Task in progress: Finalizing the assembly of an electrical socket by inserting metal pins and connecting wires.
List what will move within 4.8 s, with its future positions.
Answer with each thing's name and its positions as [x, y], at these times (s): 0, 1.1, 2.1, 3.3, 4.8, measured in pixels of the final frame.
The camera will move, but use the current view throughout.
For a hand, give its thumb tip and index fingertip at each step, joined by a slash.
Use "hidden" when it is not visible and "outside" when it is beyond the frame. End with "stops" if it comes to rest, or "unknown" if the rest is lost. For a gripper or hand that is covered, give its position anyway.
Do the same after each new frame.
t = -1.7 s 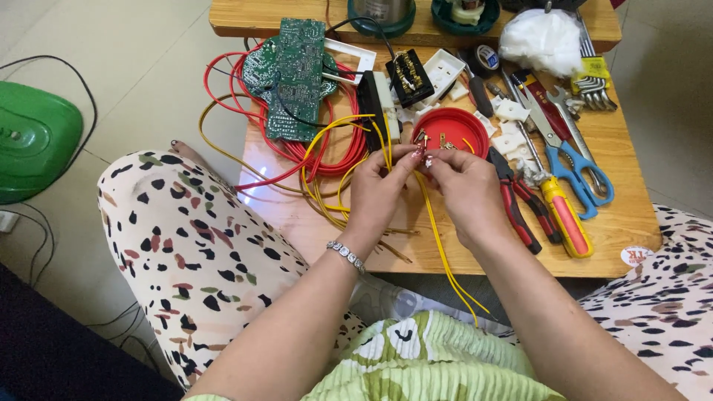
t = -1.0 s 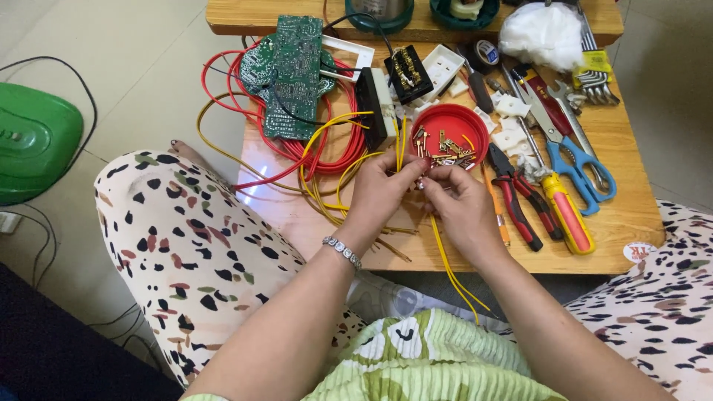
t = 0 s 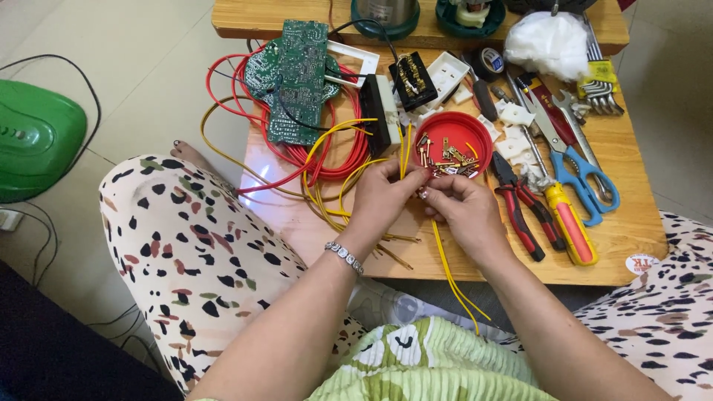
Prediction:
yellow wire: [403, 159] [405, 158] [407, 158] [415, 160] [431, 195]
left hand: [426, 178]/[424, 177] [428, 177]/[426, 176] [427, 175]/[426, 175] [429, 179]/[429, 173] [434, 216]/[433, 204]
right hand: [424, 194]/[428, 189] [427, 191]/[429, 186] [431, 189]/[434, 181] [433, 190]/[435, 181] [453, 170]/[457, 173]

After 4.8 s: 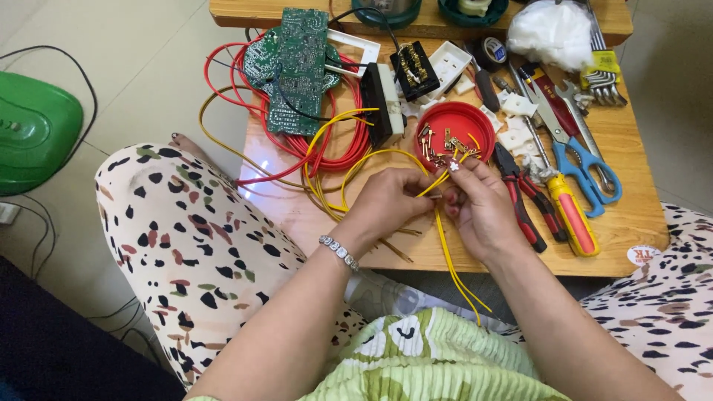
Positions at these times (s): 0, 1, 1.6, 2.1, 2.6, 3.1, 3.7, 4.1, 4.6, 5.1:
yellow wire: [430, 187] [434, 195] [435, 196] [429, 201] [424, 212] stops
left hand: [433, 209]/[433, 197] [423, 221]/[431, 210] [429, 219]/[428, 211] [416, 183]/[408, 175] [404, 152]/[406, 144] [403, 147]/[406, 140] [404, 149]/[402, 140] [401, 147]/[400, 142] [401, 144]/[400, 147] [399, 146]/[403, 148]
right hand: [452, 162]/[456, 165] [455, 167]/[460, 165] [458, 166]/[461, 161] [464, 166]/[469, 166] [435, 175]/[438, 174] [424, 171]/[424, 169] [427, 172]/[430, 171] [425, 174]/[431, 172] stops

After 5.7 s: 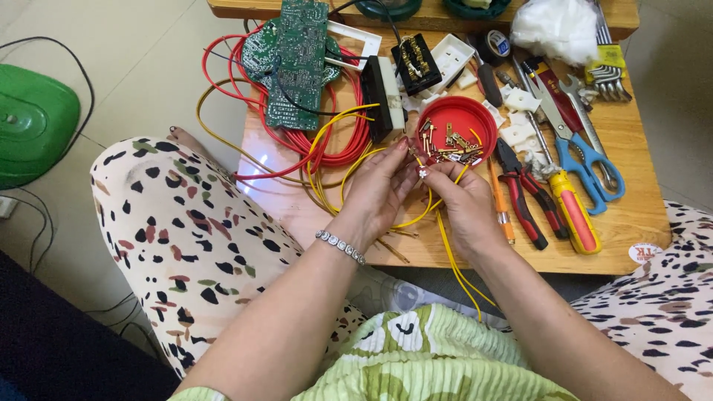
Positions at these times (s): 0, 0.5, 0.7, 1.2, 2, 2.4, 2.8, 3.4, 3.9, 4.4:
orange tester screwdriver: [502, 206] [502, 206] [502, 206] [502, 206] [502, 206] [502, 206] [502, 206] [495, 184] [490, 167] [500, 165]
small brass socket pin: [411, 148] [413, 148] [413, 149] [416, 150] [420, 151] [423, 154] [427, 157] stops
left hand: [404, 142]/[405, 145] [407, 139]/[408, 140] [406, 140]/[407, 140] [411, 141]/[410, 143] [418, 143]/[421, 143] [428, 150]/[427, 146] [421, 155]/[417, 152] [422, 159]/[421, 159] [423, 159]/[422, 159] [419, 158]/[418, 155]
right hand: [424, 172]/[429, 173] [423, 170]/[428, 172] [423, 171]/[426, 172] [425, 171]/[428, 170] [425, 169]/[428, 169] [423, 169]/[425, 168] [417, 173]/[423, 171] [439, 173]/[449, 162] [495, 177]/[507, 176] [499, 180]/[504, 168]

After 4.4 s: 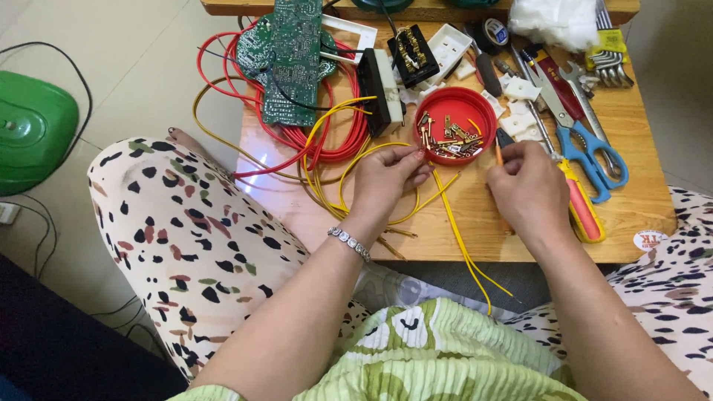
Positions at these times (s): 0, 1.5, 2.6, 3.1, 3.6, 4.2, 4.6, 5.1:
orange tester screwdriver: [499, 158] [557, 139] [451, 153] [453, 155] [448, 161] stops
small grey wad of rag: hidden [529, 140] [423, 135] [422, 140] [421, 139] [414, 151] [411, 149] hidden
left hand: [418, 153]/[416, 150] [427, 151]/[425, 153] [435, 149]/[425, 119] [429, 149]/[425, 129] [427, 147]/[422, 143] [412, 143]/[415, 146] [409, 144]/[418, 134] [417, 147]/[419, 148]
right hand: [499, 174]/[503, 162] [533, 139]/[536, 140] [448, 165]/[440, 139] [453, 164]/[445, 137] [449, 171]/[440, 145] [443, 173]/[430, 153] [448, 172]/[438, 148] [446, 171]/[438, 148]

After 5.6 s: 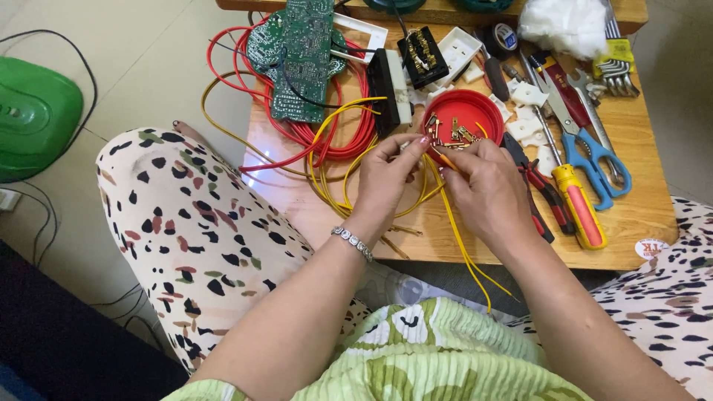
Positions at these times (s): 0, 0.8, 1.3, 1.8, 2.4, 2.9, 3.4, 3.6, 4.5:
orange tester screwdriver: [449, 163] [464, 196] [454, 197] [456, 209] [473, 199] [472, 166] [567, 144] [573, 143] [449, 167]
small grey wad of rag: hidden [403, 144] [420, 145] [431, 159] [422, 160] [450, 152] [542, 133] [532, 142] [532, 142]
left hand: [426, 143]/[423, 140] [419, 139]/[417, 133] [403, 134]/[420, 131] [431, 149]/[432, 131] [420, 143]/[416, 132] [430, 148]/[436, 139] [445, 159]/[448, 161] [436, 147]/[443, 169] [400, 147]/[403, 150]
right hand: [448, 174]/[439, 153] [455, 151]/[437, 143] [446, 171]/[433, 159] [446, 175]/[439, 198] [445, 169]/[440, 188] [443, 167]/[446, 168] [543, 147]/[548, 149] [542, 145]/[558, 145] [427, 181]/[434, 185]

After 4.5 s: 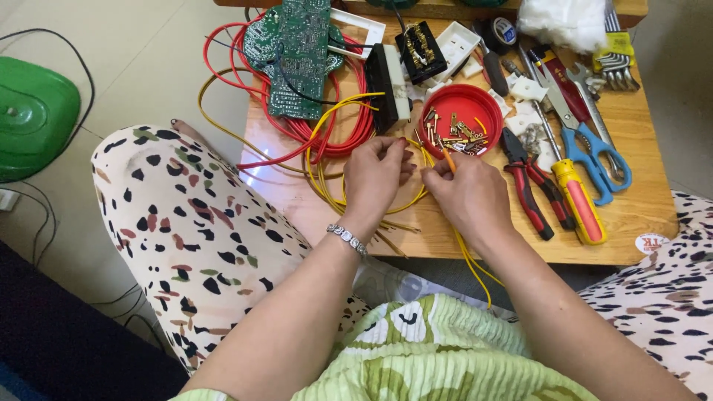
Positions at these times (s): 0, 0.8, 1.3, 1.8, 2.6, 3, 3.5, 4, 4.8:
left hand: [401, 144]/[405, 147] [404, 131]/[408, 140] [409, 135]/[408, 139] [420, 141]/[418, 137] [417, 141]/[417, 130] [418, 145]/[417, 136] [420, 148]/[420, 140] [419, 151]/[420, 141] [412, 144]/[413, 136]
right hand: [429, 179]/[436, 183] [419, 186]/[422, 183] [416, 187]/[421, 184] [414, 184]/[418, 182] [413, 186]/[417, 182] [412, 186]/[418, 184] [410, 189]/[417, 184] [412, 188]/[418, 183] [454, 183]/[450, 150]

